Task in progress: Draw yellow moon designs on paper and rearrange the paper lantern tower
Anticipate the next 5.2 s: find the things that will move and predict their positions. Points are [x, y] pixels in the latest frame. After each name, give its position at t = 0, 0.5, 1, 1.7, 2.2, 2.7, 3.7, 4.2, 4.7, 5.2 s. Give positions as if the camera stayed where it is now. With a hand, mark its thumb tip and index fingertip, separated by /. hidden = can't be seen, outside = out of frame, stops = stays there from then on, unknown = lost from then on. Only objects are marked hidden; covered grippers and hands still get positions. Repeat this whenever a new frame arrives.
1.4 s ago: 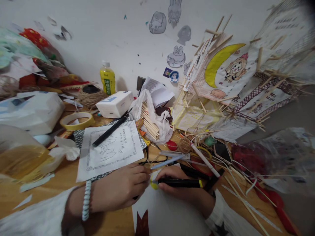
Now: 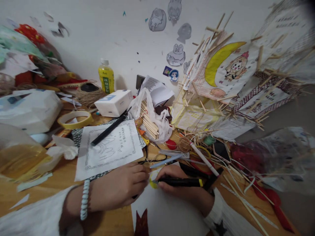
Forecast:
black marker with yellow band: [180, 182] [181, 180] [182, 180] [182, 180] stops
right hand: [160, 184]/[158, 185] [160, 183]/[159, 185] [162, 182]/[160, 184] [161, 181]/[160, 184] [162, 180]/[161, 183] [162, 179]/[161, 182] [162, 178]/[162, 182] stops

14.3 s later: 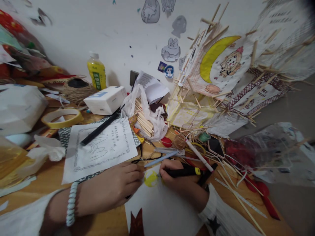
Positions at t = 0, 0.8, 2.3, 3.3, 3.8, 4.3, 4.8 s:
black marker with yellow band: [181, 172] [180, 172] [176, 181] [175, 181] [176, 180] stops
right hand: [162, 170]/[163, 176] [161, 171]/[162, 176] [157, 179]/[153, 181] [155, 181]/[153, 182] [156, 182]/[154, 181] [157, 181]/[154, 179] [157, 179]/[155, 179]

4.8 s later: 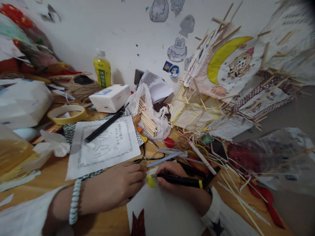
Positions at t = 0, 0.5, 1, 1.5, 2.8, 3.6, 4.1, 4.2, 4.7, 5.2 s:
black marker with yellow band: [180, 180] [179, 179] [179, 180] [179, 181] [178, 182] [179, 183] [187, 175] [188, 174] [181, 174] [176, 168]
white paper with yellow moon drawings: [163, 208] [163, 208] [163, 208] [163, 208] [163, 208] [162, 204] [162, 202] [162, 200] [159, 197] [158, 195]

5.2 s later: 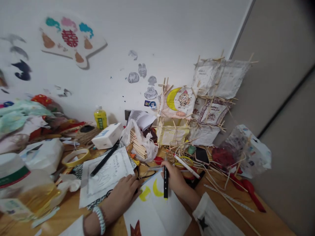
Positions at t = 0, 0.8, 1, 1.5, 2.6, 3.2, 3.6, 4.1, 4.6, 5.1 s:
black marker with yellow band: [166, 181] [183, 160] [186, 160] [172, 181] [187, 170] [184, 169] [182, 174] stops
white paper with yellow moon drawings: [155, 208] [165, 187] [165, 187] [167, 195] [163, 199] [162, 201] stops
small black marker cap: hidden [140, 185] [139, 184] [144, 183] hidden hidden [166, 218] stops
left hand: [142, 188]/[141, 185] [151, 181]/[149, 179] [149, 180]/[147, 184] [156, 184]/[154, 180] [168, 212]/[167, 215] [165, 214]/[173, 199] [165, 216]/[174, 194] stops
right hand: [165, 173]/[160, 168] [179, 156]/[182, 150] [181, 157]/[181, 151] [168, 170]/[165, 166] [175, 166]/[169, 166] [173, 174]/[178, 179] [171, 180]/[175, 184] stops

